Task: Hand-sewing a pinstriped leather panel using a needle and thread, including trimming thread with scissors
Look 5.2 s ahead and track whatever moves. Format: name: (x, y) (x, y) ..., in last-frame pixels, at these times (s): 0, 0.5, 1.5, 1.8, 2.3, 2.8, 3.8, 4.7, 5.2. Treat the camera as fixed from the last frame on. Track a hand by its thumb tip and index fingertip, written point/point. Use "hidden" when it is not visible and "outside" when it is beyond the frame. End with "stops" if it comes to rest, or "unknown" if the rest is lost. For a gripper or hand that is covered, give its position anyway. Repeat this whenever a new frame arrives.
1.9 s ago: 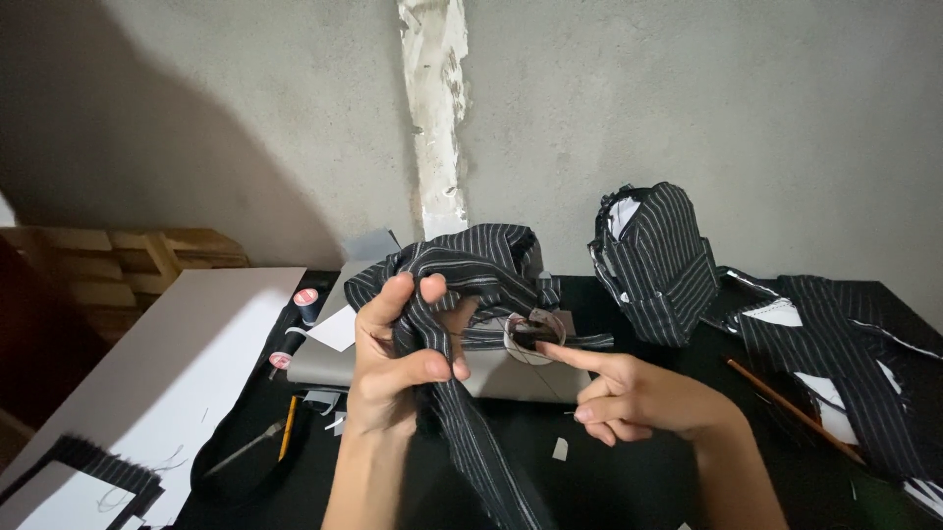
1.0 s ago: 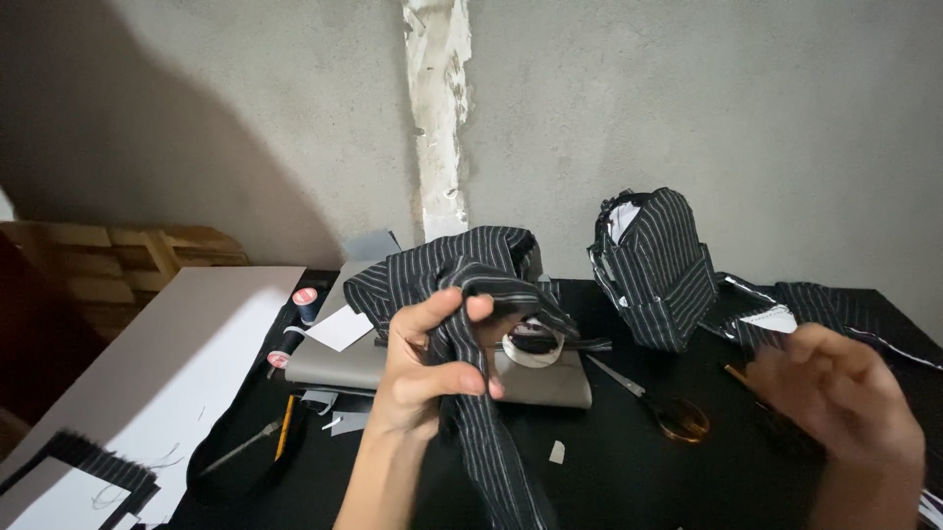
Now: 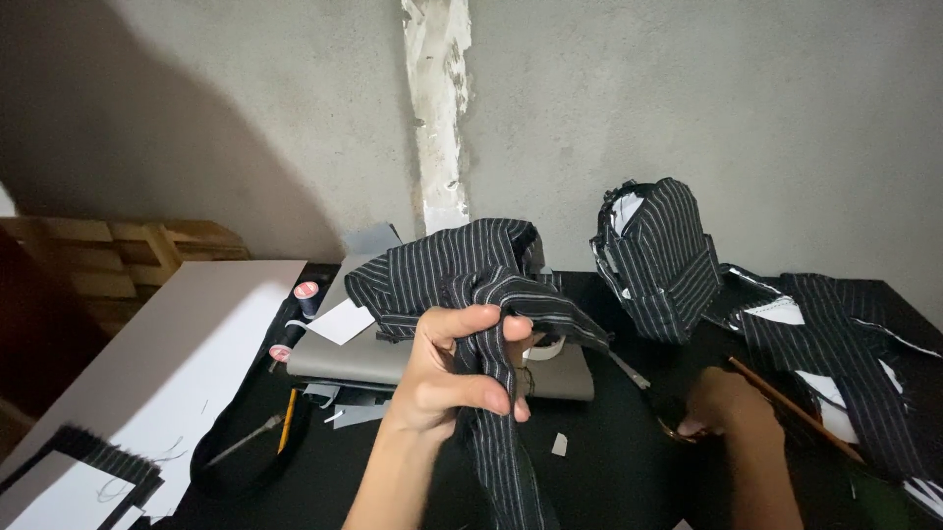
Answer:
black pinstriped fabric panel: (495, 375) (496, 375) (495, 371) (495, 369) (496, 366) (496, 367) (529, 393) (535, 389) (538, 394)
scissors with amber handles: (656, 400) (686, 364) (668, 388) (660, 392) (682, 394) (711, 411) hidden hidden hidden
sewing needle with thread: hidden hidden hidden hidden hidden hidden hidden (577, 322) (596, 307)
left hand: (503, 405)/(495, 318) (505, 404)/(497, 316) (504, 398)/(498, 309) (508, 396)/(503, 309) (512, 395)/(508, 309) (509, 390)/(502, 306) (562, 359)/(559, 285) (568, 350)/(567, 277) (566, 344)/(570, 277)
right hand: (687, 427)/(693, 411) (713, 385)/(690, 352) (698, 452)/(639, 363) (681, 440)/(638, 378) (727, 422)/(684, 382) (763, 464)/(692, 392) (555, 370)/(522, 344) (593, 340)/(584, 328) (603, 311)/(598, 311)

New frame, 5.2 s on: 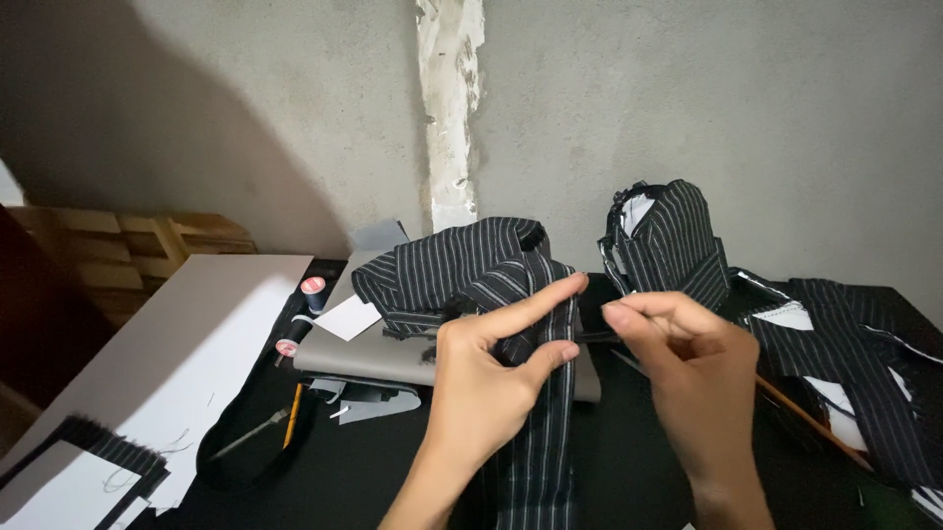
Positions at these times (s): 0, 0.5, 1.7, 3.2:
black pinstriped fabric panel: (545, 395) (545, 395) (561, 399) (570, 399)
sewing needle with thread: (604, 308) (625, 295) (592, 337) (589, 337)
left hand: (575, 345)/(580, 277) (573, 346)/(575, 275) (576, 344)/(584, 276) (582, 355)/(600, 282)
right hand: (611, 312)/(606, 312) (624, 341)/(620, 294) (609, 326)/(609, 327) (597, 348)/(595, 344)

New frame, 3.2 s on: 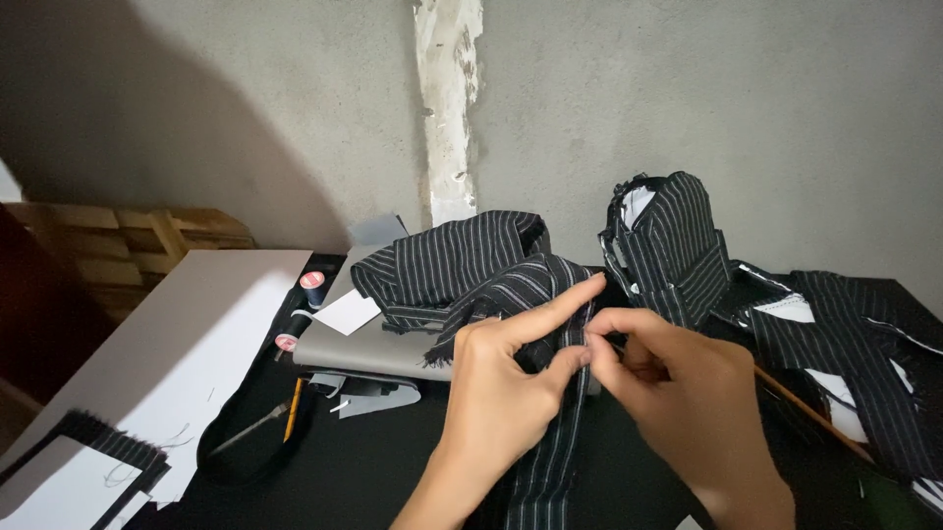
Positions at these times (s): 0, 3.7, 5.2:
black pinstriped fabric panel: (569, 395) (481, 384) (559, 407)
sewing needle with thread: (588, 333) hidden (594, 361)
left hand: (581, 351)/(599, 277) (514, 334)/(515, 261) (587, 374)/(597, 295)

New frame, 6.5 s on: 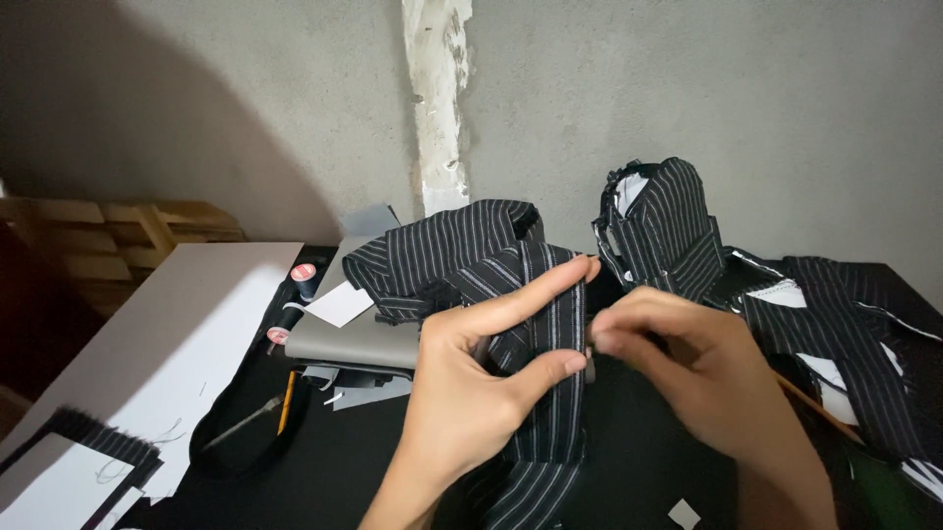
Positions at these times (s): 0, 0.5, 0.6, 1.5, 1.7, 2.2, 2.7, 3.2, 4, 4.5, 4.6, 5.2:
black pinstriped fabric panel: (557, 397) (563, 400) (569, 405) (556, 397) (557, 398) (564, 408) (549, 398) (545, 395) (538, 391) (529, 383) stops
sewing needle with thread: (589, 333) (585, 350) (586, 349) (595, 318) (602, 296) (592, 332) (577, 325) (573, 336) (566, 341) (558, 340) stops
left hand: (583, 358)/(587, 265) (591, 362)/(599, 276) (598, 362)/(599, 276) (585, 359)/(588, 267) (585, 362)/(591, 270) (577, 362)/(603, 277) (556, 340)/(579, 264) (575, 338)/(570, 263) (564, 334)/(564, 266) (551, 325)/(545, 253) stops
right hand: (605, 337)/(589, 342) (597, 351)/(581, 345) (595, 353)/(580, 345) (636, 317)/(604, 328) (607, 344)/(589, 334) (590, 349)/(584, 341) (576, 357)/(570, 350) (574, 362)/(566, 346) (564, 366)/(550, 358) (553, 371)/(541, 367) stops

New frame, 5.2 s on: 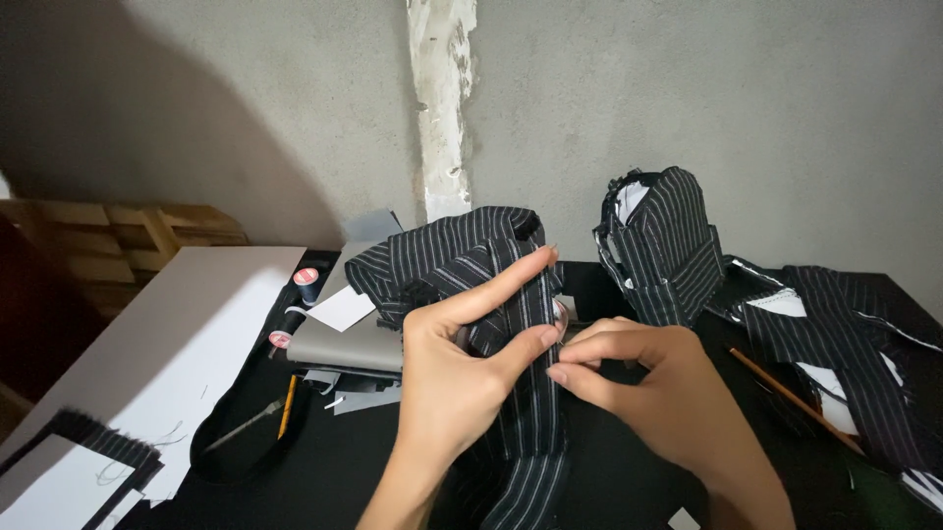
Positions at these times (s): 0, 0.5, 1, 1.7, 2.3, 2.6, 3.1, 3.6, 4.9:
black pinstriped fabric panel: (533, 383) (537, 385) (535, 385) (534, 386) (536, 389) (539, 391) (559, 404) (558, 409) (548, 407)
sewing needle with thread: (561, 343) (563, 345) (562, 348) (563, 351) (565, 355) (571, 358) (593, 340) (594, 349) (585, 349)
left hand: (554, 330)/(550, 252) (558, 329)/(553, 251) (560, 326)/(552, 256) (561, 326)/(555, 260) (563, 333)/(561, 264) (566, 334)/(559, 263) (595, 359)/(587, 277) (597, 365)/(591, 279) (593, 367)/(585, 278)
right hand: (556, 377)/(546, 368) (551, 375)/(556, 366) (552, 377)/(553, 372) (550, 382)/(553, 375) (552, 384)/(557, 383) (585, 373)/(569, 372) (616, 350)/(590, 334) (602, 352)/(593, 353) (589, 349)/(581, 347)

